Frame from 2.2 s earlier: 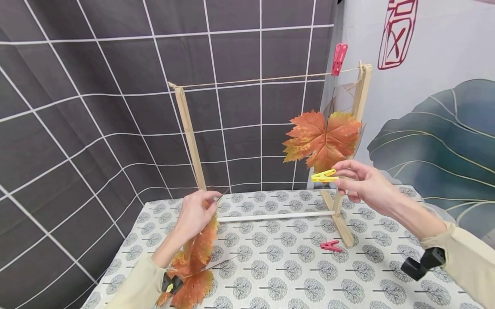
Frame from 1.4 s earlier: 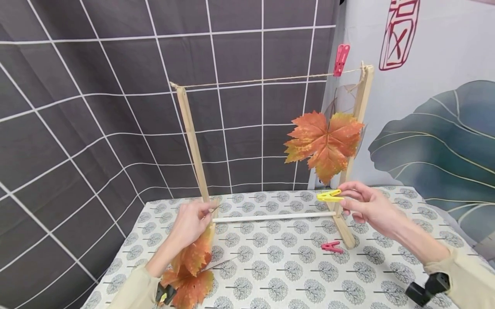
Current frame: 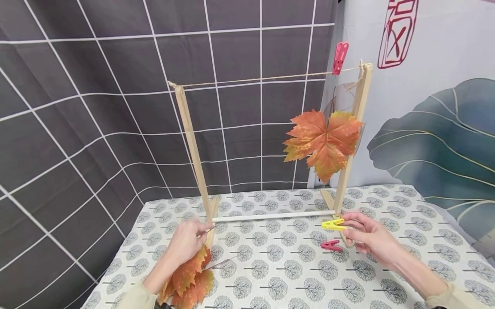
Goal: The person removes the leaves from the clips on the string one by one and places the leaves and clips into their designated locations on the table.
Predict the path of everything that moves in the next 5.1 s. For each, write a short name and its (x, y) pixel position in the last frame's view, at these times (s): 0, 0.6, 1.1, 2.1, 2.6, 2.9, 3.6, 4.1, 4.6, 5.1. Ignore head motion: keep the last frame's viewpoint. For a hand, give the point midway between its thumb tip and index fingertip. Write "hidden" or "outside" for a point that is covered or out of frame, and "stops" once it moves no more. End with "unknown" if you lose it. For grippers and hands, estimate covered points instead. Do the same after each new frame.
yellow clothespin: (334, 225) (333, 236) (332, 241) (331, 253) (330, 256) stops
orange maple leaf: (186, 272) (183, 280) (183, 279) (179, 278) (179, 277) (178, 277) (178, 277) (178, 277) (190, 277) (190, 277)
left hand: (212, 232) (212, 241) (215, 244) (218, 252) (219, 257) (219, 259) (220, 261) (224, 252) (238, 202) (266, 159)
right hand: (347, 227) (345, 238) (344, 244) (342, 255) (341, 259) (341, 260) (341, 259) (347, 247) (359, 197) (369, 127)

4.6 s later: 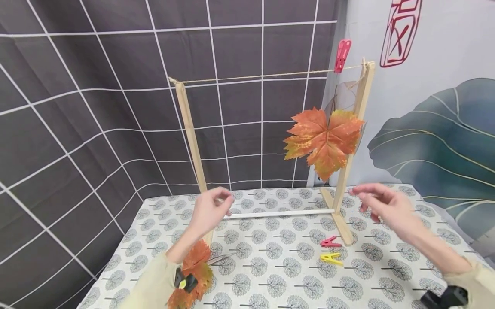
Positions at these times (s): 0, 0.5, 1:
left hand: (237, 200) (266, 157) (285, 127)
right hand: (359, 196) (370, 126) (372, 77)

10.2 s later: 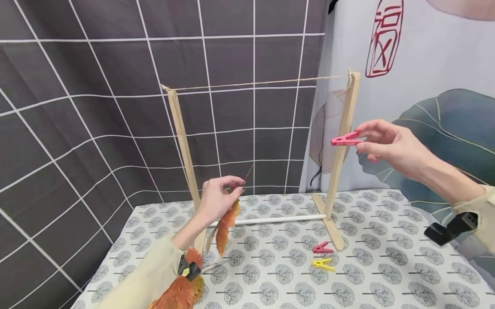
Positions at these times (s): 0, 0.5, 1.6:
pink clothespin: (346, 140) (342, 154) (343, 182)
orange maple leaf: (226, 227) (215, 237) (194, 260)
left hand: (246, 187) (237, 197) (224, 213)
right hand: (361, 141) (356, 156) (356, 185)

